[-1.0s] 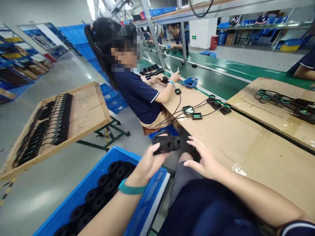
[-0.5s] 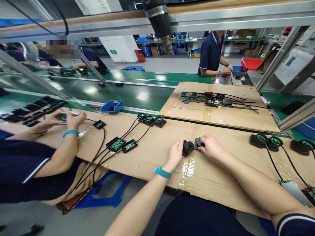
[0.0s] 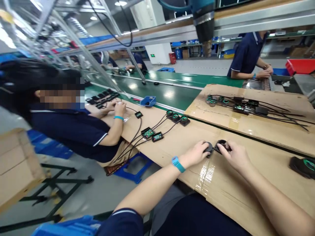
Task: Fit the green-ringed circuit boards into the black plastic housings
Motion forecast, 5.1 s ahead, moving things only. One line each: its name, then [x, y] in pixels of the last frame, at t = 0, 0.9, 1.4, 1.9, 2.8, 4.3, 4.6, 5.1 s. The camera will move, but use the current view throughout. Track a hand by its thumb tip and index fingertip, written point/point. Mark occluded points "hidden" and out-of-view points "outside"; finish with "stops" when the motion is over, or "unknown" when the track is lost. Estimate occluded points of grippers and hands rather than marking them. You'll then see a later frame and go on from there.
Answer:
left hand: [210, 154]/[210, 150] [250, 211]/[263, 179] outside outside outside outside outside outside

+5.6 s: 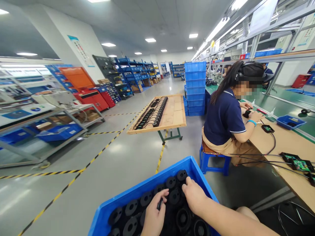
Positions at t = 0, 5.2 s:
blue plastic crate of housings: [155, 206] outside
left hand: [167, 199]/[168, 191] outside
right hand: [190, 198]/[185, 192] outside

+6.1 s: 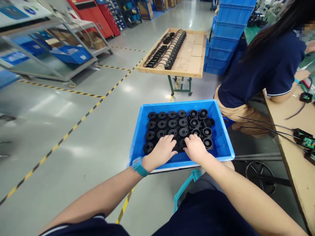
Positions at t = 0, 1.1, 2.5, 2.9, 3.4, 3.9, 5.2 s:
left hand: [176, 151]/[175, 147] [165, 138]/[170, 137] [167, 137]/[168, 137] [170, 132]/[163, 133] [168, 126]/[168, 125] [170, 125]/[165, 125] [170, 118]/[169, 118]
right hand: [184, 149]/[186, 143] [184, 135]/[183, 136] [179, 126]/[179, 123] [179, 127]/[180, 124] [173, 118]/[180, 119] [181, 112]/[181, 110] [176, 117]/[177, 114]

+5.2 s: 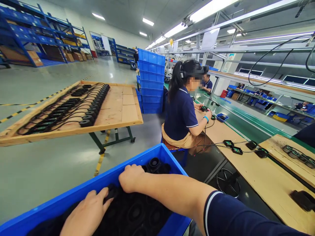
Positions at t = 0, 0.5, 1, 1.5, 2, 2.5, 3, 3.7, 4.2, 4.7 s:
black plastic housing: [301, 199] [301, 199] [301, 199] [301, 199] [301, 199] [301, 199] [300, 196] [282, 178] [282, 177] [291, 194]
stack of black round caps: [140, 172] [176, 187] [253, 215] outside hidden hidden hidden hidden hidden hidden
green-ringed circuit board with cable and driver box: hidden hidden hidden hidden hidden hidden [294, 152] [294, 152] [295, 155] [306, 169]
right hand: [122, 187]/[123, 181] [169, 173]/[170, 184] [255, 188]/[241, 201] outside unknown

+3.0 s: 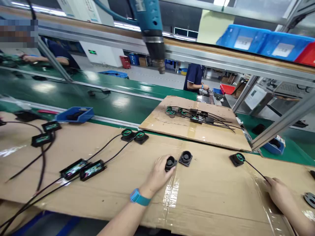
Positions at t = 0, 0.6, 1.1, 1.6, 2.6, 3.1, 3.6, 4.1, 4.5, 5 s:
black plastic housing: [170, 163] [158, 155] [158, 154] [161, 171] [169, 184] [169, 186] [170, 187] [177, 185] [177, 189] [197, 180]
green-ringed circuit board with cable and driver box: [170, 111] [170, 111] [171, 115] [174, 129] [182, 182] [172, 184] [172, 184] [178, 182] [178, 184] [200, 178]
left hand: [172, 167]/[171, 156] [161, 156]/[155, 148] [162, 155]/[155, 148] [168, 175]/[158, 161] [173, 188]/[170, 176] [169, 188]/[170, 177] [174, 192]/[170, 177] [155, 210]/[156, 174] [182, 201]/[172, 175] [200, 183]/[200, 170]
right hand: [264, 181]/[262, 181] [170, 116]/[174, 111] [170, 118]/[173, 114] unknown

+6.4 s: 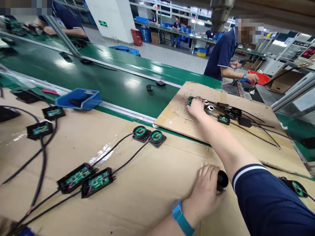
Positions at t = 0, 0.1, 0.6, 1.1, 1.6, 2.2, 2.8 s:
black plastic housing: [221, 180] [221, 180] [215, 181] [212, 200] [216, 204] [213, 203] [210, 202]
green-ringed circuit board with cable and driver box: [190, 102] [192, 103] [254, 186] [237, 212] [225, 211] [218, 203] [214, 203]
left hand: [223, 188]/[225, 174] [224, 188]/[224, 173] [225, 193]/[217, 178] [220, 211]/[217, 195] [217, 213]/[221, 198] [221, 213]/[217, 194] [216, 211]/[215, 189]
right hand: [188, 105]/[193, 101] [188, 106]/[193, 102] [249, 191]/[246, 173] [234, 222]/[235, 197] [220, 219]/[223, 201] [225, 217]/[223, 211] [221, 219]/[218, 201]

